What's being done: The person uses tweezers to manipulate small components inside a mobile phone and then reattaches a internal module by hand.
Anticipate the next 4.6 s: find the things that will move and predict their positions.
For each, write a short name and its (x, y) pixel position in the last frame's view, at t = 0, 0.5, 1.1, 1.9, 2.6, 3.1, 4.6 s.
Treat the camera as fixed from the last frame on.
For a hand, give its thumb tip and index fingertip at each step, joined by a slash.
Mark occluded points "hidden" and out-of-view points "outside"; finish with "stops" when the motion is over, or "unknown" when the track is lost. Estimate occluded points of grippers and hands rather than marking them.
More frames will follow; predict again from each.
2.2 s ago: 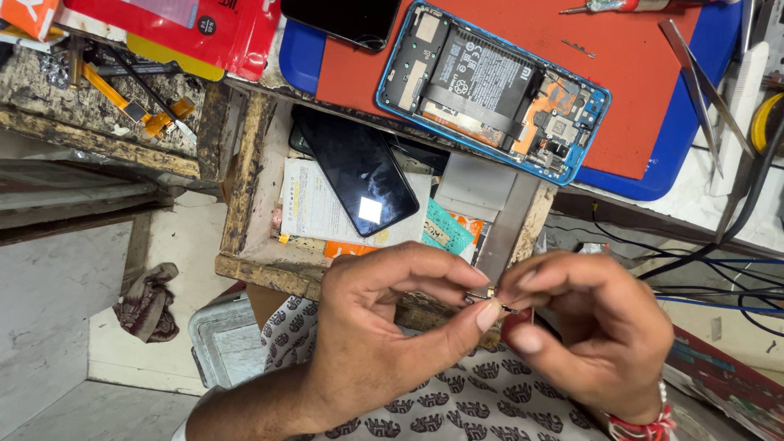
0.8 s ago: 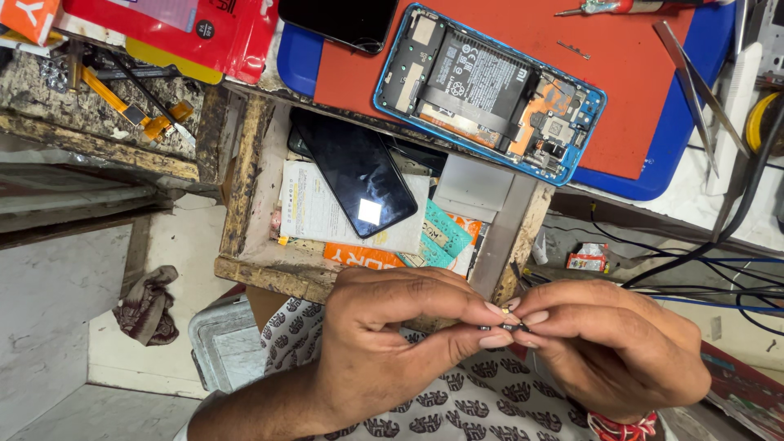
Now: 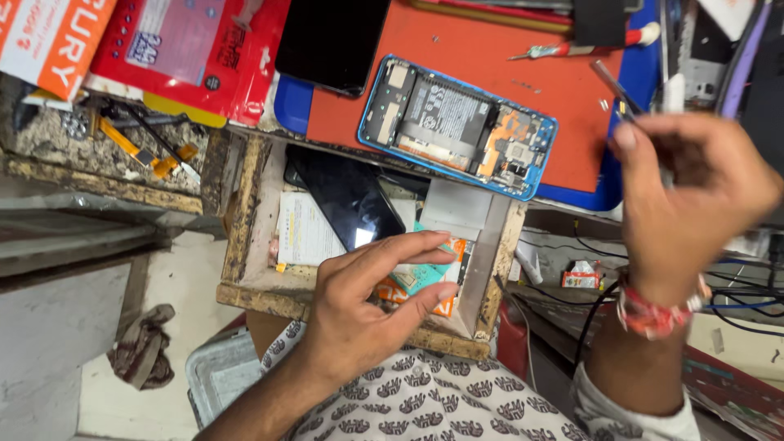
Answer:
small flex cable component: (616, 109) (595, 79) stops
opened blue phone: (456, 127) (456, 127) (473, 121) (468, 129) stops
phone motherboard: hidden outside outside outside outside hidden (468, 213)
left hand: (453, 290)/(446, 230) (425, 234)/(424, 204) (422, 235)/(423, 207) (413, 236)/(415, 210) (366, 223)/(373, 208) (385, 230)/(392, 217) (453, 231)/(488, 227)
right hand: (630, 122)/(642, 122) (625, 97)/(635, 90) (510, 197)/(605, 79) (639, 141)/(698, 85) (481, 5)/outside (461, 9)/outside (459, 290)/(541, 199)

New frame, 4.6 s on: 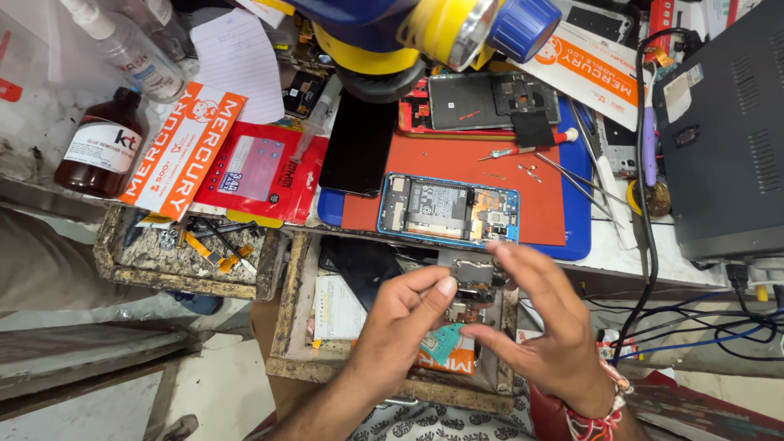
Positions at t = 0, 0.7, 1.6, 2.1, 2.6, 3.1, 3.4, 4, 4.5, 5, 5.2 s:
opened blue phone: (448, 211) (454, 214) (493, 218) (462, 278) (468, 277) (465, 289) (465, 287) (465, 300) (470, 312) stops
phone motherboard: (469, 279) (564, 224) (581, 231) (562, 247) (558, 270) (542, 275) (545, 276) (552, 270) (498, 264) (526, 244) (540, 268)
left hand: (452, 282)/(478, 280) (450, 258)/(458, 178) (498, 270)/(477, 181) (481, 292)/(453, 247) (466, 312)/(443, 246) (444, 296)/(426, 262) (441, 295)/(455, 264) (425, 289)/(438, 251) (454, 308)/(438, 248) (439, 296)/(448, 258) (440, 299)/(460, 269)
right hand: (466, 331)/(502, 251) (560, 256)/(602, 195) (572, 268)/(624, 225) (576, 275)/(578, 220) (535, 293)/(541, 254) (503, 288)/(502, 271) (507, 287)/(510, 267) (506, 289)/(524, 268) (469, 292)/(466, 263) (495, 275)/(508, 242) (518, 290)/(531, 262)

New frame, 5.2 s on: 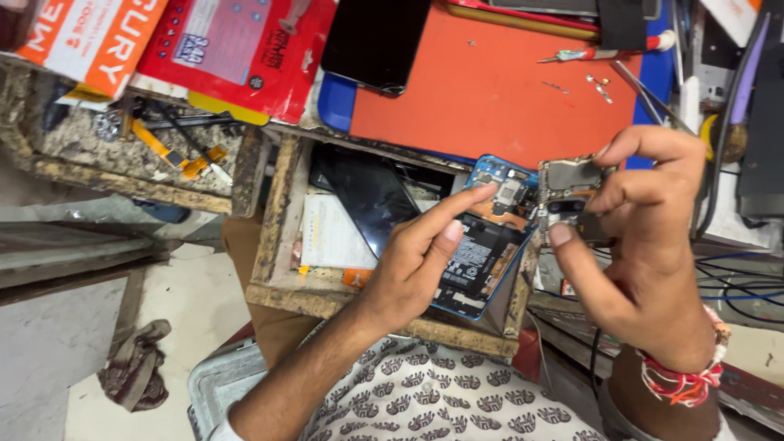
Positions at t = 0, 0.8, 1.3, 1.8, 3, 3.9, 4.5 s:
opened blue phone: (483, 239) (482, 230) (482, 222) (483, 218) (485, 228) stops
phone motherboard: (573, 196) (538, 222) (546, 224) (557, 230) (522, 175) (532, 188) (512, 178)
left hand: (459, 223)/(487, 187) (454, 223)/(466, 216) (491, 259)/(470, 205) (480, 250)/(467, 212) (499, 290)/(466, 180) (504, 297)/(478, 187) (503, 290)/(466, 211)
right hand: (565, 221)/(604, 186) (530, 255)/(567, 213) (532, 255)/(584, 211) (541, 259)/(609, 214) (521, 213)/(596, 129) (533, 221)/(598, 148) (522, 207)/(563, 143)

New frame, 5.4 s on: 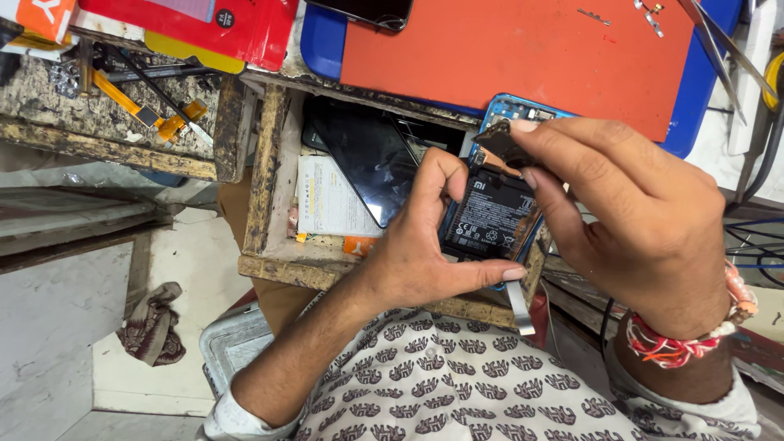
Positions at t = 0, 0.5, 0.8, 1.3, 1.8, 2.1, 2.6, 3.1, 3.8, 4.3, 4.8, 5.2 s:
opened blue phone: (500, 196) (499, 197) (496, 193) (502, 192) (498, 191) (499, 191) (495, 196) (492, 200) (490, 204) (479, 217) stops
phone motherboard: (506, 143) (498, 156) (503, 152) (508, 142) (506, 150) (503, 151) (497, 160) (494, 171) (497, 180) (476, 191) stops
left hand: (516, 273)/(460, 197) (515, 275)/(465, 195) (514, 270)/(462, 191) (511, 272)/(458, 193) (488, 220)/(450, 195) (469, 198)/(443, 194) (473, 196)/(470, 141) (478, 197)/(473, 156) (474, 200)/(472, 168) (503, 226)/(471, 161) stops
right hand: (532, 167)/(526, 124) (551, 173)/(515, 129) (533, 173)/(549, 97) (544, 156)/(573, 123) (543, 152)/(559, 135) (539, 156)/(557, 143) (534, 168)/(551, 144) (533, 186)/(550, 164) (537, 197)/(547, 175) (519, 201)/(524, 180) stops

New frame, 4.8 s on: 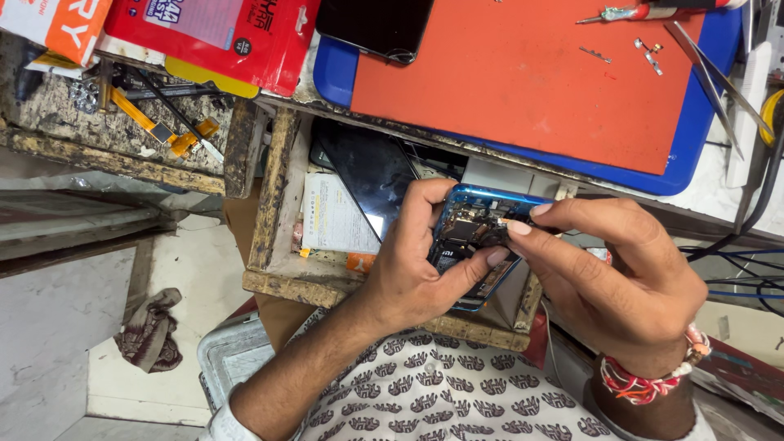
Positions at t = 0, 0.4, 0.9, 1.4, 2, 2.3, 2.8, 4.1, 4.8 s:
left hand: (497, 256)/(470, 198) (498, 254)/(473, 198) (493, 262)/(475, 193) (493, 261)/(471, 193) (494, 262)/(473, 194) (494, 259)/(474, 196) (495, 253)/(476, 190) (497, 250)/(472, 186) (480, 250)/(482, 182)
right hand: (517, 240)/(518, 224) (521, 239)/(518, 222) (521, 241)/(524, 222) (519, 242)/(519, 222) (519, 246)/(518, 226) (515, 251)/(517, 224) (514, 241)/(515, 216) (512, 239)/(514, 211) (522, 239)/(529, 209)

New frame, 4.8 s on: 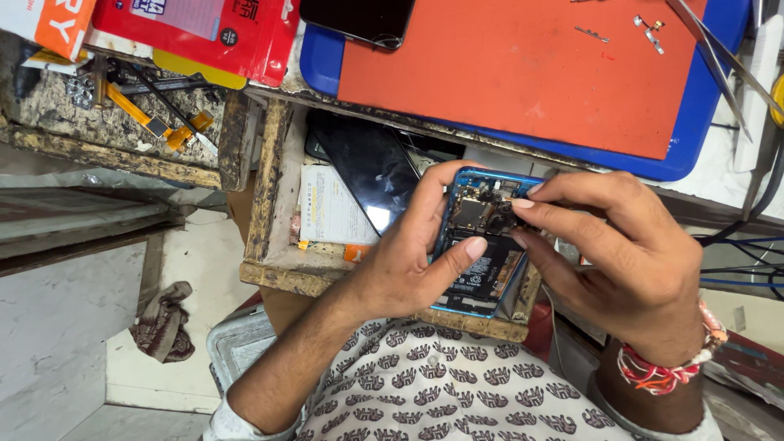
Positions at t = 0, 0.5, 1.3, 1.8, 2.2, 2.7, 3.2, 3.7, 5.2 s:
opened blue phone: (484, 243) (483, 242) (480, 241) (486, 242) (509, 211) (548, 166) (534, 147) (601, 120) (542, 171)
phone motherboard: (484, 212) (482, 214) (480, 210) (480, 212) (493, 170) (494, 121) (434, 128) (608, 59) (479, 151)
left hand: (478, 242)/(480, 173) (479, 235)/(480, 177) (481, 232)/(480, 167) (489, 245)/(455, 114) (502, 218)/(488, 115) (526, 214)/(462, 38) (426, 204)/(361, 35) (655, 186)/outside (527, 240)/(467, 133)
right hand: (520, 231)/(525, 200) (518, 236)/(520, 206) (516, 228)/(520, 202) (523, 230)/(528, 205) (547, 207)/(617, 163) (521, 241)/(567, 138) (538, 234)/(530, 133) (562, 200)/(594, 53) (768, 123)/outside

